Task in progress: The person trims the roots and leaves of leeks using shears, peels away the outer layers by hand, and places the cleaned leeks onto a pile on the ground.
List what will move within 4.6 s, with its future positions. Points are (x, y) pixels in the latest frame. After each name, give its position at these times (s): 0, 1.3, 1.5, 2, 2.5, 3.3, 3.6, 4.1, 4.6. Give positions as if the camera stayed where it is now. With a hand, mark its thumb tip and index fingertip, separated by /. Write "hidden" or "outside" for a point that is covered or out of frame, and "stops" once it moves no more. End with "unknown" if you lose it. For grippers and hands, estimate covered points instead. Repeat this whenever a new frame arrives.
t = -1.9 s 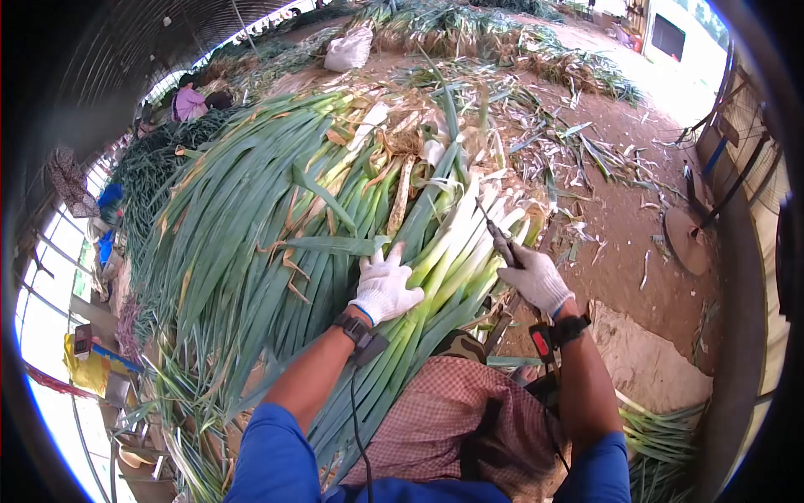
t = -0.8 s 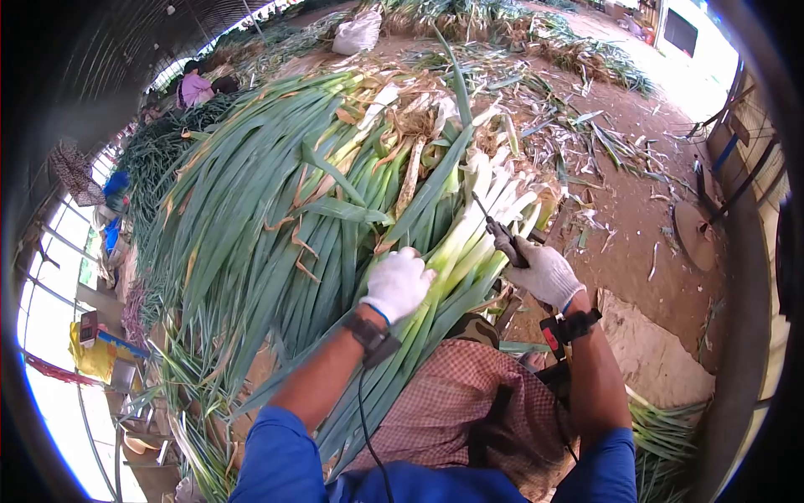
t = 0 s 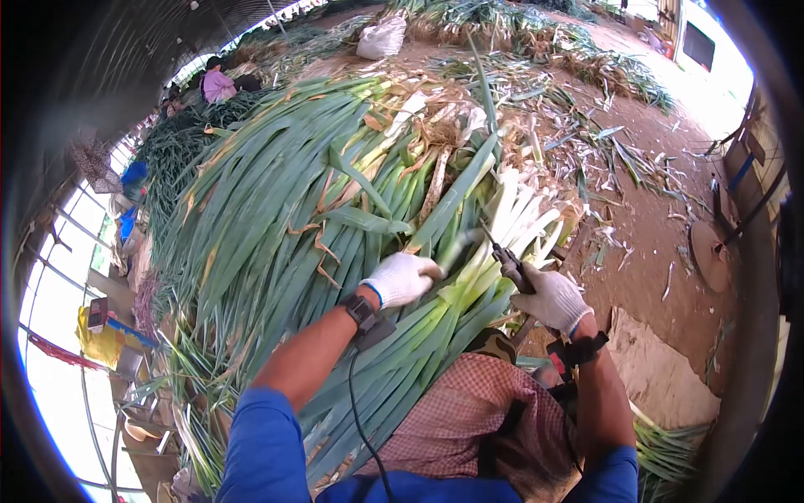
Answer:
metal shears: (506, 260) (497, 253) (500, 251) (505, 279) (482, 232) (515, 233) (567, 252) (606, 302) (534, 309)
single leek: (421, 226) (377, 184) (371, 134) (393, 237) (398, 241) (399, 225) (457, 253) stops
bunch of peeled leeks: (465, 289) (465, 289) (465, 289) (465, 289) (465, 289) (465, 289) (465, 289) (496, 283) (477, 270)
left hand: (431, 280)/(437, 272) (389, 219)/(381, 217) (371, 161)/(374, 166) (396, 225)/(407, 243) (399, 248)/(403, 258) (398, 236)/(386, 231) (455, 261)/(442, 253) (474, 277)/(458, 254) (466, 271)/(467, 257)
right hand: (518, 300)/(528, 280) (510, 299)/(521, 256) (508, 294)/(520, 257) (510, 317)/(510, 281) (491, 270)/(504, 266) (515, 256)/(520, 239) (566, 280)/(574, 265) (600, 333)/(610, 316) (539, 330)/(538, 290)

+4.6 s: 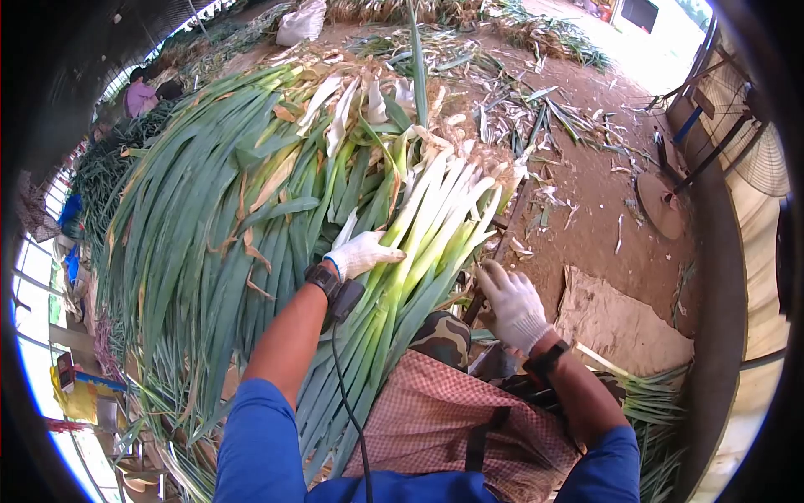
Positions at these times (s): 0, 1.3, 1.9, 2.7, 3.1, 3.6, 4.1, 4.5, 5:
bunch of peeled leeks: (404, 270) (380, 251) (398, 253) (400, 247) (396, 244) (483, 314) outside (363, 490) (346, 482)
left hand: (401, 259)/(401, 242) (392, 246)/(395, 249) (416, 251)/(411, 238) (377, 275)/(389, 232) (386, 273)/(391, 230) (330, 268)/(343, 192) (289, 489)/(303, 399) (291, 437)/(334, 419) (298, 428)/(342, 413)
right hand: (490, 310)/(482, 269) (649, 70)/(667, 72) (457, 247)/(457, 230) (436, 246)/(449, 225) (406, 264)/(407, 250) (364, 256)/(397, 213) (363, 445)/(328, 448) (408, 495)/(394, 466) (456, 400)/(520, 354)

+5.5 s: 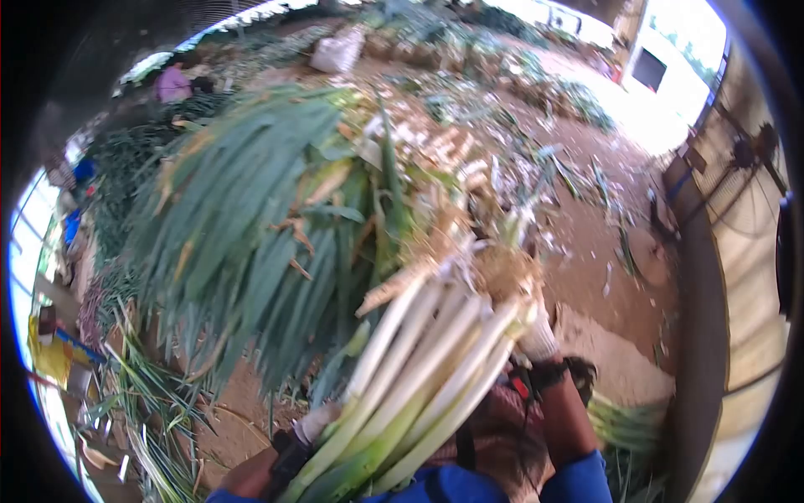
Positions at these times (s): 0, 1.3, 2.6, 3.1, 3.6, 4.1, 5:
bunch of peeled leeks: (389, 412) (409, 392) (425, 424) (436, 416) (451, 414) (454, 404) (379, 407)
left hand: (339, 411)/(365, 411) (368, 410)/(379, 404) (400, 442)/(408, 408) (417, 449)/(417, 421) (431, 455)/(425, 430) (435, 433)/(430, 416) (332, 429)/(345, 401)
right hand: (539, 283)/(511, 284) (487, 332)/(499, 309) (520, 271)/(506, 263) (527, 242)/(531, 225) (451, 300)/(448, 293) (471, 296)/(465, 284) (521, 278)/(515, 260)

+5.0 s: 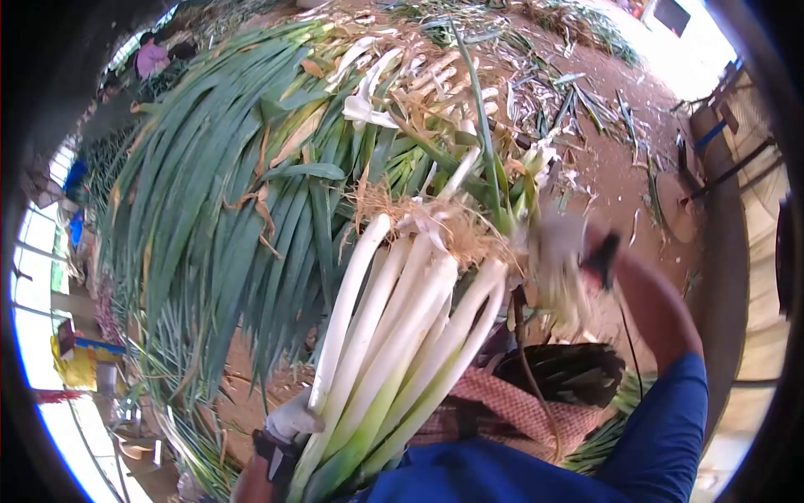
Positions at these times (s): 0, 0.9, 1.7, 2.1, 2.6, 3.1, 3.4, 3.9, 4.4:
bunch of peeled leeks: (373, 396) (351, 407) (352, 412) (353, 411) (350, 408) (398, 428) (400, 426) (410, 430) (414, 431)
left hand: (320, 428)/(338, 386) (305, 439)/(318, 393) (305, 435)/(319, 389) (304, 434)/(319, 391) (308, 440)/(328, 397) (344, 468)/(363, 425) (354, 461)/(372, 417) (361, 468)/(378, 426) (369, 468)/(386, 424)
right hand: (542, 242)/(536, 218) (414, 361)/(412, 299) (411, 348)/(407, 259) (481, 223)/(478, 200) (466, 287)/(451, 239) (599, 164)/(600, 145) (511, 339)/(522, 305) (594, 211)/(580, 184) (521, 283)/(511, 271)

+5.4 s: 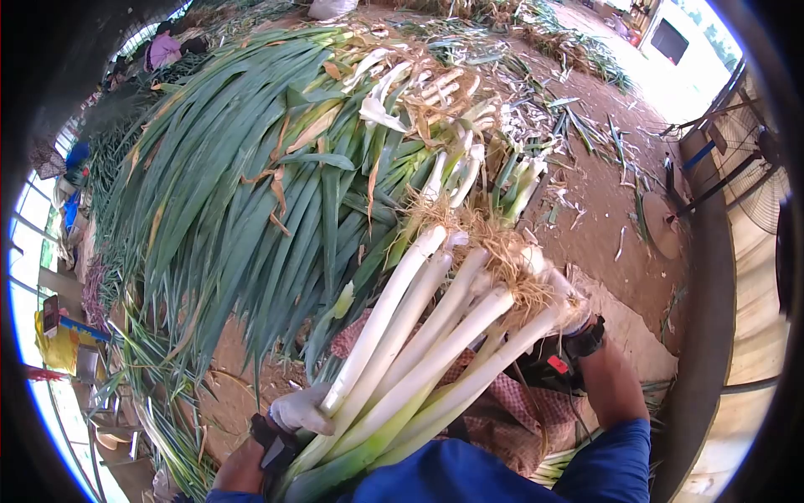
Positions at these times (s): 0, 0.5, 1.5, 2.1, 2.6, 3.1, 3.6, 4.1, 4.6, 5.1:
bunch of peeled leeks: (389, 400) (406, 395) (392, 367) (395, 357) (418, 373) (413, 404) (397, 401) (406, 404) (404, 407) (401, 401)
left hand: (333, 433)/(364, 392) (348, 444)/(377, 409) (347, 426)/(390, 372) (341, 425)/(382, 367) (352, 447)/(387, 393) (354, 451)/(384, 408) (335, 444)/(365, 406) (338, 447)/(369, 417) (342, 445)/(375, 413) (341, 437)/(373, 409)
right hand: (514, 305)/(499, 265) (534, 229)/(533, 206) (550, 181)/(552, 188) (590, 78)/(592, 27) (503, 259)/(497, 202) (537, 224)/(532, 206) (517, 259)/(501, 205) (513, 285)/(495, 238) (536, 239)/(505, 199) (514, 270)/(499, 238)

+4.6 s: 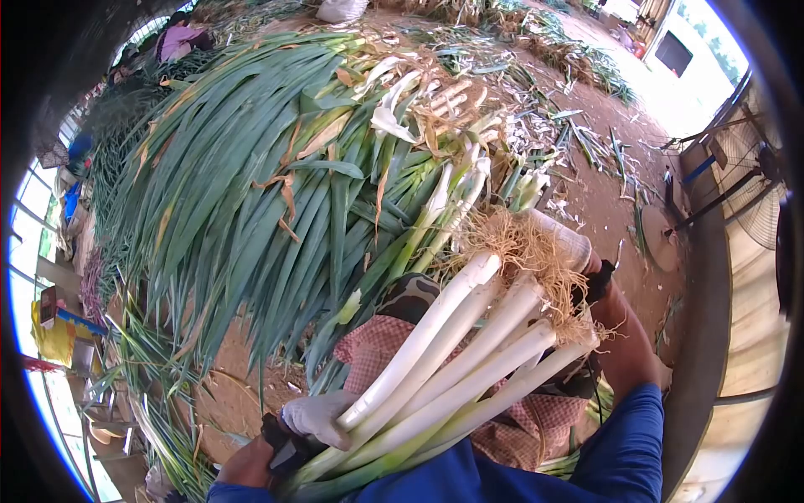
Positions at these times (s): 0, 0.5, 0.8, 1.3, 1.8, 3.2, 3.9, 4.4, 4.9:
bunch of peeled leeks: (408, 412) (406, 406) (407, 406) (397, 404) (376, 400) (354, 400) (388, 407) (398, 398) (387, 398)
left hand: (348, 448)/(379, 417) (346, 440)/(378, 414) (355, 444)/(384, 407) (340, 441)/(370, 405) (321, 431)/(352, 389) (309, 423)/(316, 384) (331, 442)/(360, 390) (352, 427)/(370, 384) (347, 417)/(365, 381)
right hand: (541, 255)/(513, 215) (518, 283)/(504, 252) (494, 242)/(489, 222) (513, 274)/(489, 225) (563, 227)/(559, 212) (532, 318)/(518, 269) (554, 361)/(564, 278) (577, 274)/(577, 260) (615, 320)/(635, 285)

